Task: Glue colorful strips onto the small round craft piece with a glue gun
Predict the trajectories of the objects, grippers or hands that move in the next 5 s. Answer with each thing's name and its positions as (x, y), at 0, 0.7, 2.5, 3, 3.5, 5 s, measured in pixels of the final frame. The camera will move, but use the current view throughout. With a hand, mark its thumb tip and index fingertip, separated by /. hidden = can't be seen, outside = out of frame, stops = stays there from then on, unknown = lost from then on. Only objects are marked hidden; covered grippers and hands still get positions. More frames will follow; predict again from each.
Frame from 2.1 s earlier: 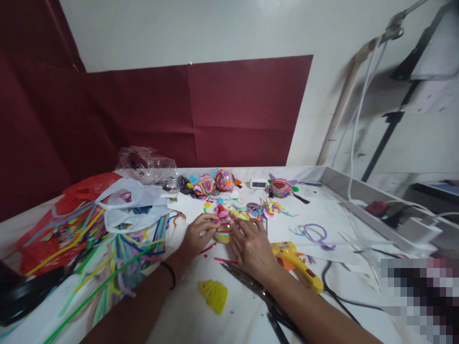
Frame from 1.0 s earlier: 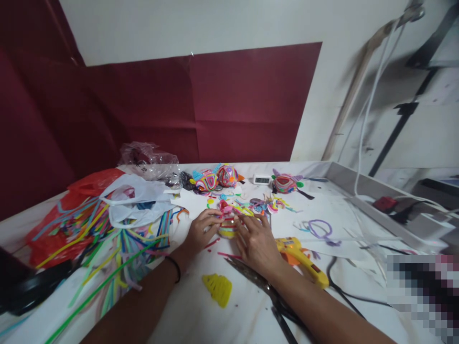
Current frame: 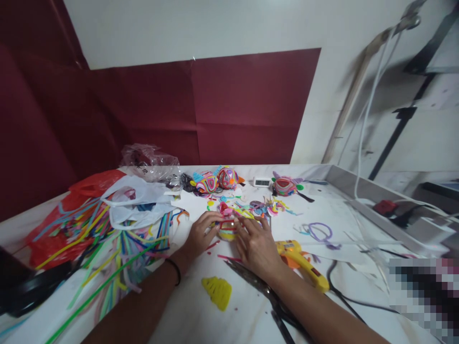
round craft piece with pink and yellow strips: (227, 227) (227, 228) (236, 223) (233, 224) (236, 224) (231, 227)

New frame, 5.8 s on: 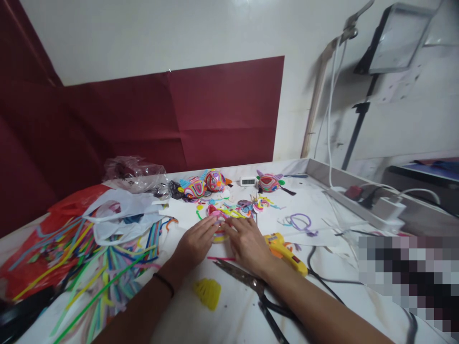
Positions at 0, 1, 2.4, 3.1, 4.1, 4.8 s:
yellow glue gun: (283, 249) (283, 249) (283, 249) (283, 249) (283, 249) (270, 243)
left hand: (212, 237)/(221, 227) (218, 241)/(222, 228) (220, 238)/(223, 224) stops
right hand: (232, 240)/(220, 228) (231, 241)/(220, 226) (234, 235)/(222, 219) (256, 238)/(245, 233) (330, 304)/(313, 296) (284, 256)/(287, 258)

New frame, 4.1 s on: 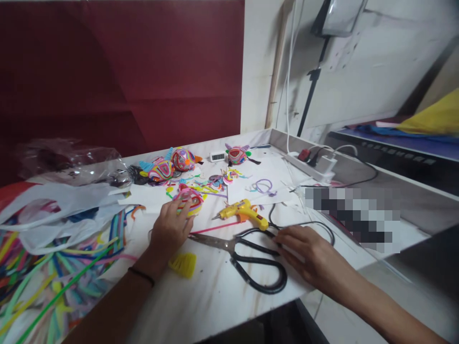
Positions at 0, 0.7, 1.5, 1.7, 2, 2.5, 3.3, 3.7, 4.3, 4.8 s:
yellow glue gun: (244, 210) (237, 211) (223, 177) (217, 176) (204, 179) (204, 181) (202, 182) stops
right hand: (282, 246)/(271, 244) (249, 219)/(252, 220) (229, 191)/(239, 194) (217, 190)/(227, 184) (206, 193)/(212, 183) (206, 193)/(210, 183) (204, 194)/(210, 185) (203, 196)/(210, 187) (206, 197)/(210, 189) (208, 196)/(210, 188)

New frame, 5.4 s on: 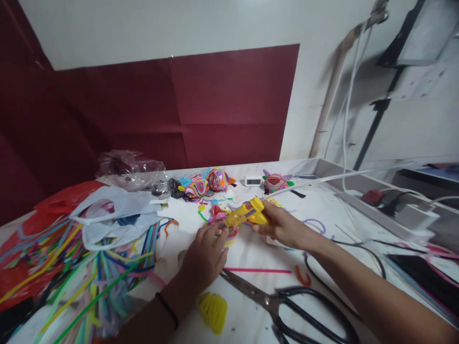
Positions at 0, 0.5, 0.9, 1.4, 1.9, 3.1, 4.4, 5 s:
yellow glue gun: (247, 213) (249, 212) (251, 212) (252, 211) (252, 211) (257, 225) (260, 225) (254, 212)
right hand: (254, 227)/(252, 216) (256, 226)/(255, 216) (259, 225)/(261, 216) (260, 225)/(262, 216) (260, 225)/(263, 216) (262, 239)/(266, 242) (263, 237)/(265, 239) (259, 227)/(256, 215)

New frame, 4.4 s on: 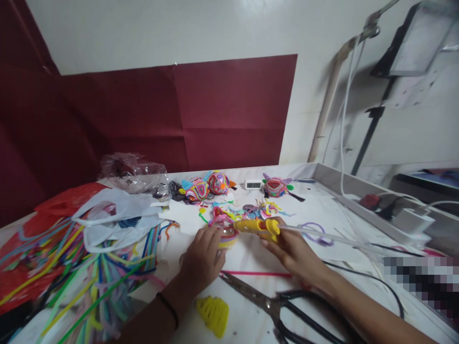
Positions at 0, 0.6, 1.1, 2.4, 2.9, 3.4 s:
yellow glue gun: (261, 227) (255, 215) (250, 212) (240, 210) (243, 210) (247, 210)
right hand: (264, 240)/(266, 241) (260, 230)/(257, 218) (256, 226)/(251, 213) (247, 222)/(245, 211) (250, 223)/(248, 212) (254, 222)/(252, 211)

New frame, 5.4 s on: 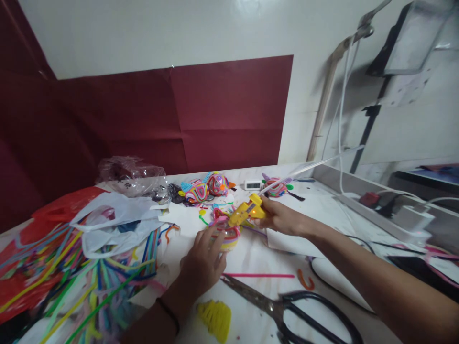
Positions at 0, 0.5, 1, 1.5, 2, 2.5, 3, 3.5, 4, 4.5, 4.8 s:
yellow glue gun: (247, 210) (246, 210) (245, 210) (253, 210) (275, 238) (278, 257) (281, 253) stops
left hand: (220, 252)/(226, 234) (220, 253)/(226, 234) (220, 253)/(226, 234) (219, 252)/(225, 234) (220, 252)/(225, 234) (221, 253)/(226, 234) (221, 253)/(226, 233) (221, 252)/(226, 233) (218, 248)/(222, 228) (212, 236)/(214, 223) (211, 231)/(211, 218)
right hand: (254, 223)/(250, 210) (253, 222)/(249, 209) (252, 223)/(249, 211) (258, 224)/(256, 211) (282, 252)/(282, 241) (273, 239)/(267, 232) (231, 229)/(231, 222) stops

